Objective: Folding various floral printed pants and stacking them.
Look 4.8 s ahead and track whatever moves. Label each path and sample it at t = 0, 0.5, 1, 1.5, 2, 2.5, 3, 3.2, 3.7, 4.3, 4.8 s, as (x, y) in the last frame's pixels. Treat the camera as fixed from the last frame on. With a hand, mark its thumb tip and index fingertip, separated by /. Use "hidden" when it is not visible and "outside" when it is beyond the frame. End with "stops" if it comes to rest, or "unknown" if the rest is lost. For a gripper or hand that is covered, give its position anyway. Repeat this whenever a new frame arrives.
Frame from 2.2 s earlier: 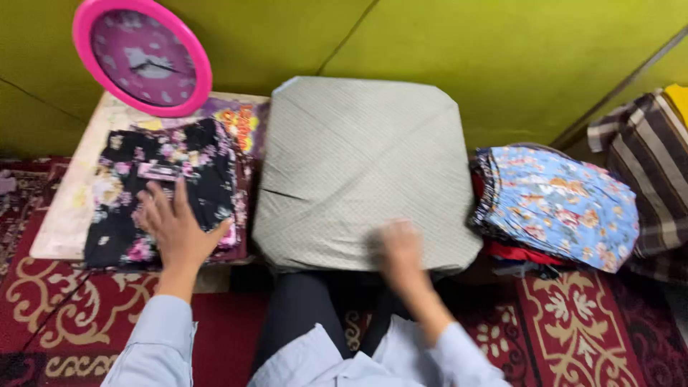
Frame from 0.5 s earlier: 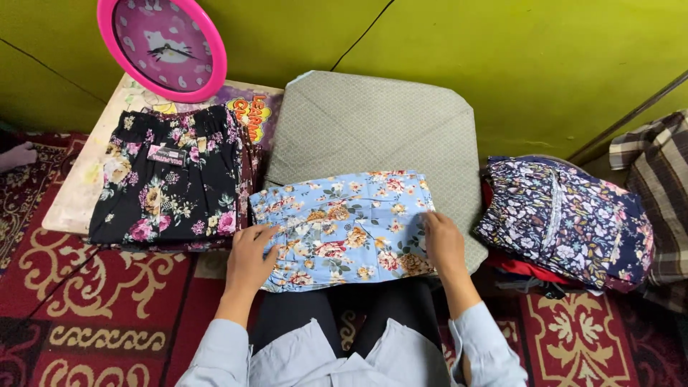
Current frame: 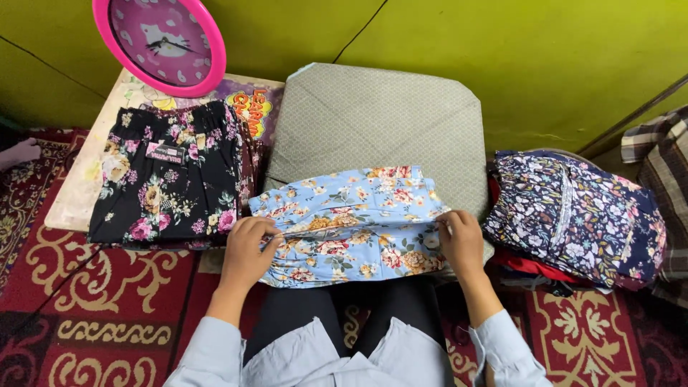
light blue floral shorts: (353, 227) (360, 247) (373, 187) (377, 167) (357, 204) (356, 201) (360, 201) (355, 195) (353, 197) (365, 238) (370, 242)
left hand: (282, 240)/(277, 235) (266, 289)/(263, 282) (282, 125)/(278, 113) (295, 189)/(290, 193) (295, 260)/(295, 259) (336, 253)/(322, 211) (330, 255)/(324, 209) (336, 250)/(324, 208) (335, 252)/(324, 210) (310, 230)/(306, 221) (302, 194)/(306, 176)
right hand: (440, 223)/(438, 220) (481, 276)/(476, 264) (526, 136)/(523, 129) (497, 213)/(489, 212) (461, 276)/(457, 274) (338, 260)/(351, 218) (319, 258)/(333, 214) (355, 226)/(369, 191) (403, 197)/(405, 191) (436, 222)/(441, 220) (481, 219)/(482, 221)

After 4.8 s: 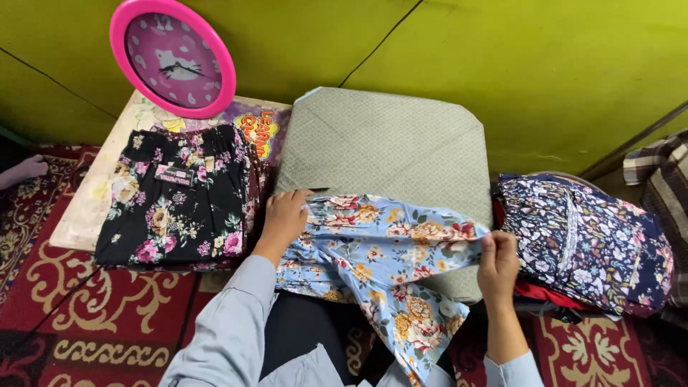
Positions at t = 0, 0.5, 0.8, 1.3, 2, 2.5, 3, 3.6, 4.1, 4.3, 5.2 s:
light blue floral shorts: (374, 261) (374, 260) (372, 263) (374, 240) (371, 244) (367, 240) (367, 254) (380, 170) (382, 189) (381, 193) (368, 225)
left hand: (306, 212)/(310, 194) (306, 208)/(309, 201) (308, 217)/(313, 211) (304, 187)/(305, 168) (347, 252)/(333, 210) (346, 249)/(332, 210) (326, 232)/(313, 198) (294, 141)/(296, 127) (320, 243)/(325, 228) (313, 257)/(316, 245) (346, 261)/(337, 228)
right hand: (486, 238)/(487, 240) (469, 229)/(474, 221) (444, 223)/(450, 213) (468, 182)/(478, 163) (412, 230)/(431, 208) (384, 196)/(391, 171) (428, 245)/(427, 239) (490, 178)/(493, 164) (464, 257)/(461, 256) (464, 274)/(462, 273) (433, 264)/(455, 236)

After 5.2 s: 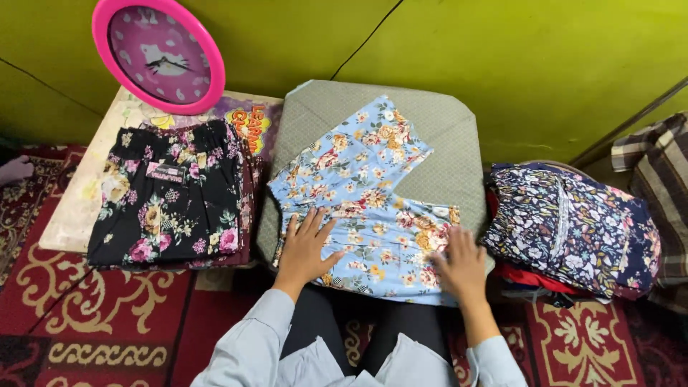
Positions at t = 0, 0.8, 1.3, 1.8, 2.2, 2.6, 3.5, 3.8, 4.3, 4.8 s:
light blue floral shorts: (365, 217) (365, 213) (369, 216) (381, 228) (379, 235) (377, 235) (375, 251) (373, 231) (386, 146) (380, 191)
left hand: (344, 253)/(334, 221) (344, 253)/(337, 222) (342, 263)/(336, 239) (345, 234)/(346, 200) (339, 236)/(330, 200) (337, 237)/(329, 201) (315, 218)/(314, 180) (309, 181)/(310, 173) (315, 180)/(318, 176) (313, 249)/(317, 248)
right hand: (430, 254)/(451, 227) (429, 205)/(431, 191) (417, 203)/(416, 202) (343, 232)/(348, 204) (427, 212)/(446, 193) (343, 227)/(349, 189) (422, 277)/(436, 245) (446, 229)/(443, 217) (494, 179)/(491, 178) (475, 266)/(474, 262)

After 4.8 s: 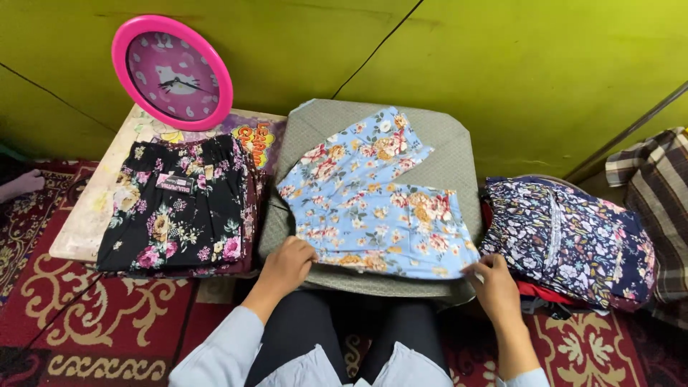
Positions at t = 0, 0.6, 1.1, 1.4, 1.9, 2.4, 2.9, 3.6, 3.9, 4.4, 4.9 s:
light blue floral shorts: (374, 204) (369, 223) (367, 225) (368, 224) (367, 223) (378, 244) (380, 247) (378, 246) (375, 249) (376, 270) (387, 217)
left hand: (309, 260)/(313, 258) (332, 271)/(331, 234) (343, 273)/(331, 236) (343, 274)/(332, 236) (344, 274)/(333, 237) (335, 273)/(329, 260) (340, 250)/(325, 215) (340, 251)/(326, 215) (335, 245)/(326, 214) (311, 245)/(314, 219) (297, 179)/(303, 172)
right hand: (467, 277)/(466, 273) (321, 284)/(333, 248) (402, 264)/(423, 241) (357, 257)/(371, 223) (410, 222)/(411, 208) (431, 297)/(433, 289) (376, 244)/(387, 212) (364, 224)/(372, 194) (422, 197)/(412, 180) (439, 296)/(440, 282) (472, 195)/(472, 178)

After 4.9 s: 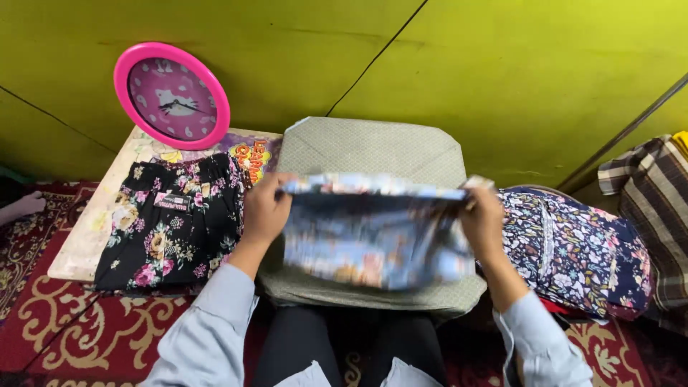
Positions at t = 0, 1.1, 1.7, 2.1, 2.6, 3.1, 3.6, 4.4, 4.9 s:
light blue floral shorts: (376, 228) (372, 236) (370, 231) (371, 233) (373, 234) (379, 245) (385, 257) (381, 251) (381, 249)
left hand: (287, 192)/(293, 186) (299, 298)/(304, 287) (328, 261)/(318, 232) (329, 264)/(320, 233) (326, 261)/(328, 241) (324, 255)/(318, 256) (318, 271)/(323, 239) (319, 265)/(322, 234) (333, 268)/(322, 261)
right hand: (461, 204)/(460, 189) (447, 318)/(450, 303) (400, 269)/(412, 248) (345, 277)/(350, 247) (415, 227)/(409, 211) (407, 272)/(408, 263) (344, 283)/(348, 248) (372, 244)/(379, 213) (446, 288)/(452, 287)

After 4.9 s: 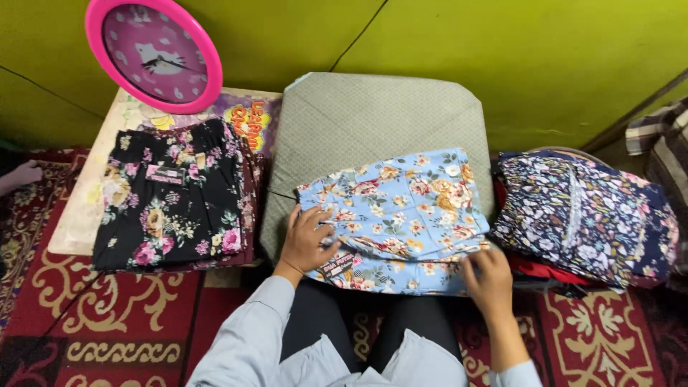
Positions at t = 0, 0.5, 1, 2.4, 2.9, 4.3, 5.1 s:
light blue floral shorts: (392, 223) (392, 227) (393, 231) (391, 221) (391, 221) (395, 170) (380, 222)
left hand: (342, 244)/(329, 236) (334, 229)/(327, 229) (335, 231)/(328, 227) (334, 231)/(321, 231) (333, 232)/(320, 233) (290, 204)/(303, 199) (318, 252)/(311, 234)
right hand: (461, 262)/(468, 261) (465, 261)/(468, 249) (485, 282)/(485, 276) (465, 213)/(460, 207) (466, 212)/(462, 209) (505, 212)/(500, 219) (453, 254)/(456, 247)

